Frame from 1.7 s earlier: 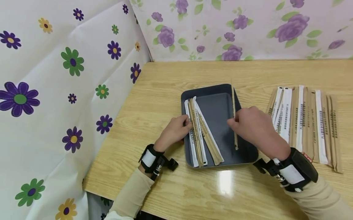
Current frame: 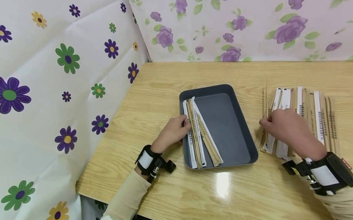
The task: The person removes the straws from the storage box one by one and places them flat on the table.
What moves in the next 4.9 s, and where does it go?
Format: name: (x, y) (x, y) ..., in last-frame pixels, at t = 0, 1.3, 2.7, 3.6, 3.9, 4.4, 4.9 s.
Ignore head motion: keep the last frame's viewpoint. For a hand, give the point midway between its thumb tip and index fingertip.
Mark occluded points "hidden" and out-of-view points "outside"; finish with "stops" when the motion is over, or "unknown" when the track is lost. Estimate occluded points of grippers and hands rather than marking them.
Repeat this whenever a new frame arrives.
white paper-wrapped straw: (208, 131) (208, 131) (211, 121) (228, 111) (228, 113) (232, 110) (247, 109)
right hand: (264, 125) (260, 129) (220, 147) (232, 137) (231, 139) (235, 137) (248, 134)

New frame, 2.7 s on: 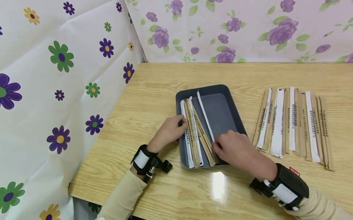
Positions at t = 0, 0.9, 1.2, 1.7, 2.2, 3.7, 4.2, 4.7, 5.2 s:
white paper-wrapped straw: (207, 120) (224, 110) (223, 112) (228, 109) (242, 108) (268, 118) stops
right hand: (216, 146) (227, 136) (227, 137) (231, 135) (243, 132) (265, 136) (261, 138) (229, 132) (204, 152)

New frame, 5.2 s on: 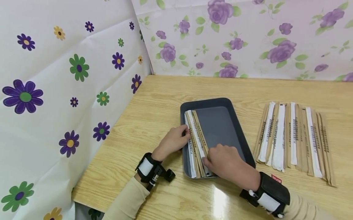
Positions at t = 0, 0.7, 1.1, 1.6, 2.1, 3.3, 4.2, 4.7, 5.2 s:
brown paper-wrapped straw: (204, 141) (202, 136) (220, 127) (227, 124) (233, 123) (254, 124) (266, 129) stops
right hand: (207, 161) (209, 155) (223, 141) (232, 138) (235, 136) (255, 134) (259, 145) (247, 138) (227, 147)

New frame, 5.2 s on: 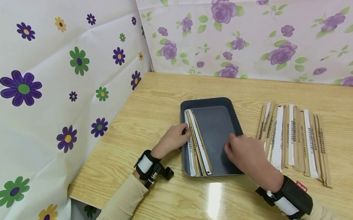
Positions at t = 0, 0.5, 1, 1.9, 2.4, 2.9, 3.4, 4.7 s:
brown paper-wrapped straw: (202, 140) (203, 139) (209, 138) (210, 137) (211, 137) (215, 133) (219, 129) (240, 121)
right hand: (227, 146) (214, 161) (218, 163) (218, 162) (218, 162) (222, 158) (226, 154) (240, 145)

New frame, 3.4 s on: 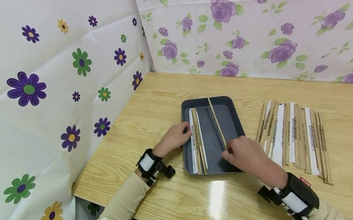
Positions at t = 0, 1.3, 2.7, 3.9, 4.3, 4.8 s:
brown paper-wrapped straw: (219, 127) (240, 120) (265, 127) stops
right hand: (226, 152) (241, 143) (256, 142) (235, 140) (211, 150) (200, 157)

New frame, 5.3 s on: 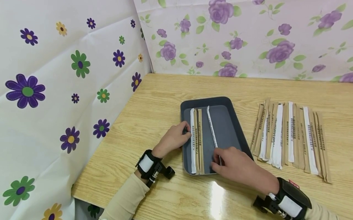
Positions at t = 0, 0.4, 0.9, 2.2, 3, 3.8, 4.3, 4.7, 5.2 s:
white paper-wrapped straw: (214, 136) (215, 136) (217, 135) (278, 124) (288, 122) (321, 140) (320, 137) stops
right hand: (212, 162) (211, 157) (213, 158) (264, 145) (276, 146) (310, 153) (309, 154) (307, 156) (303, 155)

